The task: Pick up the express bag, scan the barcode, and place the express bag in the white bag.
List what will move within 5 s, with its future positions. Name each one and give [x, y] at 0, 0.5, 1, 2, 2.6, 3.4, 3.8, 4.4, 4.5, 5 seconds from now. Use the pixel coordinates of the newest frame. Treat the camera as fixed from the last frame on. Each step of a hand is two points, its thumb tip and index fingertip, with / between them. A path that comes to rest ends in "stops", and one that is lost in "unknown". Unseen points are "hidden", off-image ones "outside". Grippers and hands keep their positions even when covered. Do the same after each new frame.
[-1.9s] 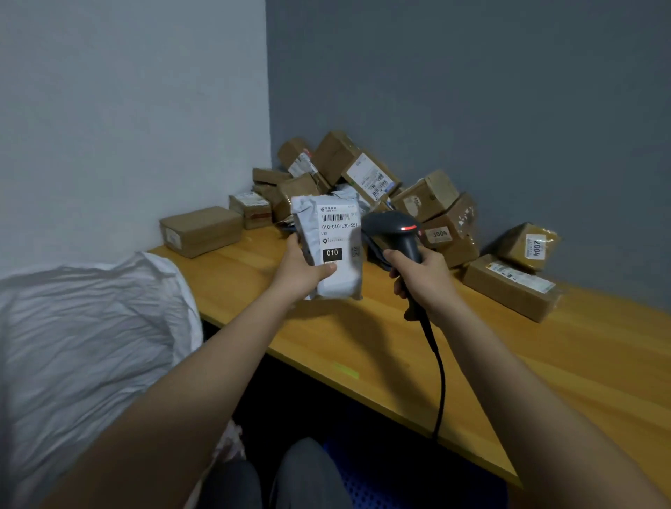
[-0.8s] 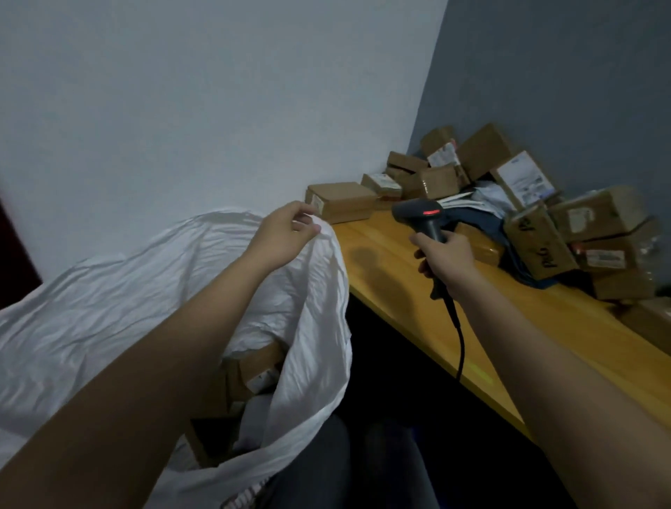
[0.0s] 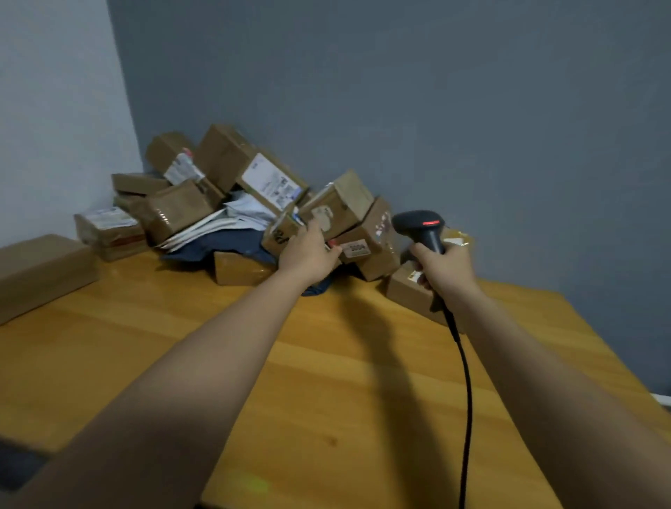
black barcode scanner: [423, 233] [420, 212] [440, 221] [394, 303] [384, 328] [348, 307] [353, 313] [376, 402] [380, 409] [382, 429]
cardboard box with torn white label: [338, 205] [347, 196] [374, 245] [326, 330] [316, 350] [286, 386] [288, 384] [284, 373] [285, 374] [291, 384]
left hand: [341, 242]/[317, 218] [366, 199]/[333, 181] [366, 259]/[350, 227] [335, 344]/[326, 272] [295, 360]/[282, 321] [295, 319]/[268, 310] [296, 343]/[286, 304] [279, 328]/[278, 315] [279, 328]/[278, 314] [290, 334]/[289, 314]
right hand: [413, 247]/[418, 255] [410, 225]/[415, 230] [428, 234]/[432, 241] [378, 316]/[379, 321] [369, 342]/[368, 346] [316, 328]/[331, 330] [326, 327]/[336, 336] [367, 429]/[379, 441] [369, 436]/[380, 450] [367, 458]/[379, 479]

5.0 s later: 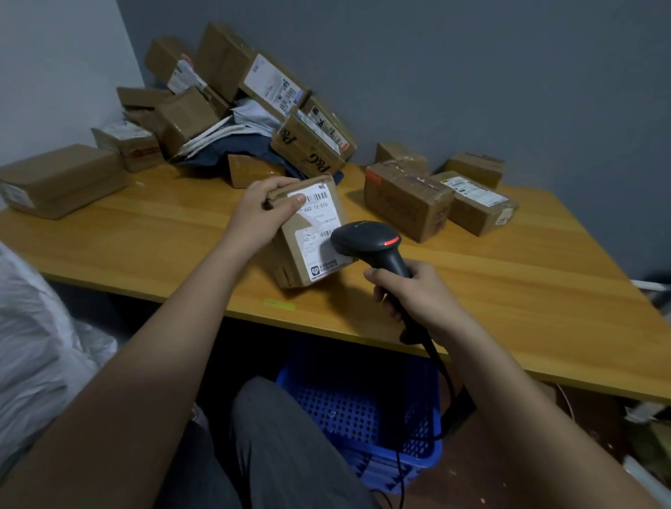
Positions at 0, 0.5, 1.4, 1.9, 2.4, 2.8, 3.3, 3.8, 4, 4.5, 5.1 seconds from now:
black barcode scanner: [376, 251] [381, 261] [275, 158] [27, 210] [139, 196] [337, 153] [492, 170] [458, 188] [440, 194] [433, 196] [395, 194]
cardboard box with torn white label: [306, 232] [309, 233] [174, 191] outside outside stops
taped brown box with 3004 sticker: [408, 199] [408, 199] [408, 199] [408, 199] [408, 199] [408, 199] [400, 187] [364, 216] [365, 218] [367, 219] [344, 214]
left hand: [303, 194]/[300, 181] [302, 197]/[299, 180] [143, 116]/[125, 115] outside outside [251, 142]/[247, 139] [448, 203]/[450, 165] [362, 201]/[352, 203] [379, 213]/[334, 190] [386, 220]/[359, 217] [340, 245]/[307, 216]
right hand: [365, 270]/[375, 283] [369, 280]/[382, 294] [260, 182]/[271, 189] [20, 245]/[42, 249] [131, 224]/[146, 230] [324, 170]/[330, 178] [474, 185]/[479, 188] [442, 201]/[443, 209] [424, 206]/[426, 215] [415, 205]/[420, 209] [379, 207]/[380, 212]

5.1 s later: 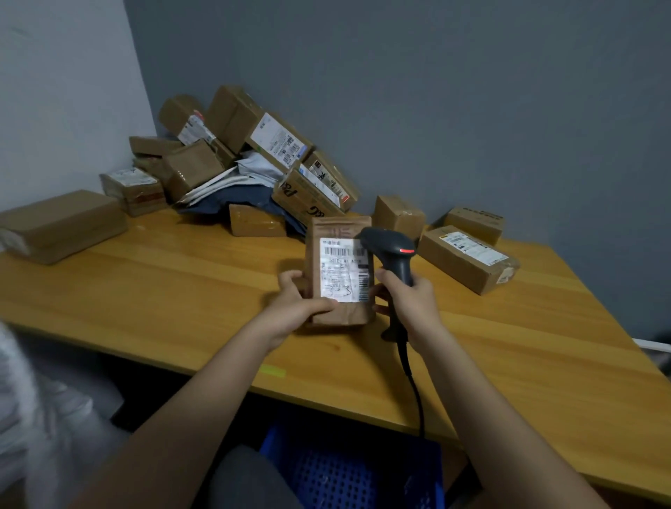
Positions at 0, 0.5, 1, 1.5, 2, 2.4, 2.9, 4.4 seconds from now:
black barcode scanner: [392, 257] [369, 302] [363, 314] [361, 320] [364, 304] [269, 236] [56, 257] [372, 190]
taped brown box with 3004 sticker: [341, 271] [306, 270] [308, 272] [309, 271] [300, 273] [146, 189] outside hidden
left hand: [335, 305]/[303, 272] [313, 313]/[279, 267] [321, 317]/[277, 263] [314, 313]/[279, 264] [309, 310]/[276, 267] [164, 244]/[92, 207] outside [315, 166]/[283, 157]
right hand: [376, 270]/[377, 274] [355, 321]/[354, 327] [349, 338]/[352, 350] [346, 345]/[350, 360] [348, 326]/[348, 332] [253, 260]/[259, 269] [45, 291]/[60, 298] [363, 202]/[368, 205]

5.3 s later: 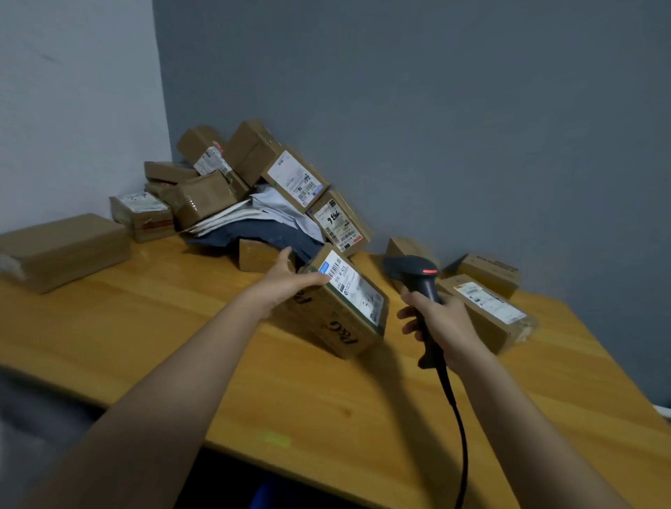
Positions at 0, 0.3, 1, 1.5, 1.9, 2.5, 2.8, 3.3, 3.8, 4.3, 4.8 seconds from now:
black barcode scanner: [416, 280] [398, 308] [393, 309] [408, 323] [395, 361] [395, 360] [389, 332] [159, 253] [20, 316] [236, 252] [346, 236]
P&G cardboard box with green tape: [335, 302] [330, 343] [331, 350] [326, 331] [330, 335] [330, 333] [312, 327] outside outside hidden hidden
left hand: [330, 278]/[292, 246] [313, 294]/[289, 255] [331, 312]/[309, 289] [318, 334]/[291, 271] [327, 339]/[297, 265] [326, 339]/[295, 264] [309, 327]/[273, 255] outside outside [109, 250]/[115, 241] [273, 253]/[263, 236]
right hand: [403, 295]/[407, 296] [382, 324]/[389, 326] [357, 327]/[382, 320] [391, 343]/[393, 349] [378, 381]/[382, 391] [378, 379]/[382, 391] [372, 353]/[377, 360] [128, 273]/[150, 292] outside/[16, 356] [220, 262]/[229, 279] [335, 243]/[340, 254]

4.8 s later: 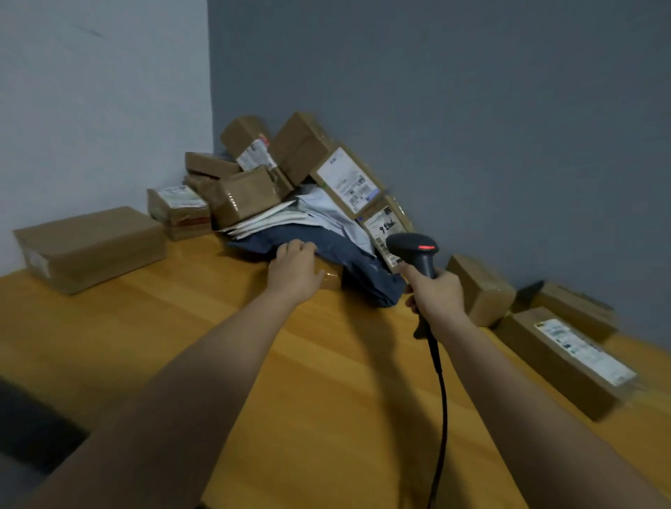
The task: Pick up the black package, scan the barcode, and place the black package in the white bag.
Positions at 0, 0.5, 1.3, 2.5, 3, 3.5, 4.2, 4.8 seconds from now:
black barcode scanner: [416, 256] [451, 259] [587, 283] outside [661, 364] [641, 303] outside [555, 428]
large blue-black plastic package: [327, 248] [356, 247] [422, 309] [543, 304] [353, 207] [359, 229] [521, 452] [507, 466]
left hand: [324, 267]/[313, 245] [346, 232]/[352, 235] [393, 277]/[395, 276] [443, 255]/[452, 260] [246, 149]/[268, 121] [319, 103]/[350, 45] outside/[558, 449] [398, 412]/[336, 329]
right hand: [402, 264]/[406, 277] [436, 265]/[438, 276] [552, 285]/[545, 308] outside [608, 384]/[592, 380] [589, 326]/[576, 329] outside [509, 456]/[538, 428]

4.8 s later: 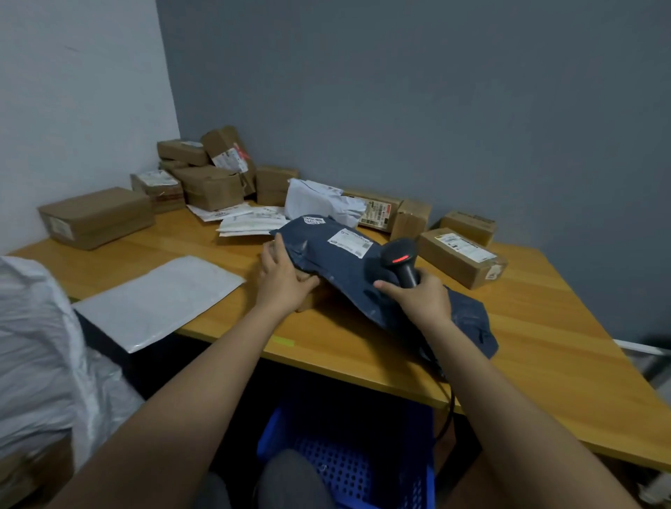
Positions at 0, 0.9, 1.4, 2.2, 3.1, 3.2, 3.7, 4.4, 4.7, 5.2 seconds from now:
black barcode scanner: [403, 263] [434, 266] [415, 274] [397, 271] [407, 261] [407, 262] [428, 274] [412, 221] [357, 184] [273, 178]
large blue-black plastic package: [375, 285] [405, 315] [399, 336] [399, 339] [399, 339] [399, 339] [406, 336] [342, 236] [238, 170] [18, 94]
left hand: [319, 276]/[276, 232] [350, 286]/[341, 242] [305, 311]/[288, 278] [381, 351]/[351, 297] [367, 324]/[336, 289] [346, 312]/[302, 277] [350, 326]/[307, 297] [301, 212]/[275, 190] [207, 144]/[168, 114] [17, 86]/outside
right hand: [375, 279]/[400, 270] [422, 282]/[429, 284] [413, 289]/[423, 295] [398, 285]/[413, 288] [407, 277]/[420, 279] [407, 280]/[419, 284] [421, 292]/[432, 293] [403, 239]/[410, 244] [342, 204]/[350, 213] [260, 199]/[271, 203]

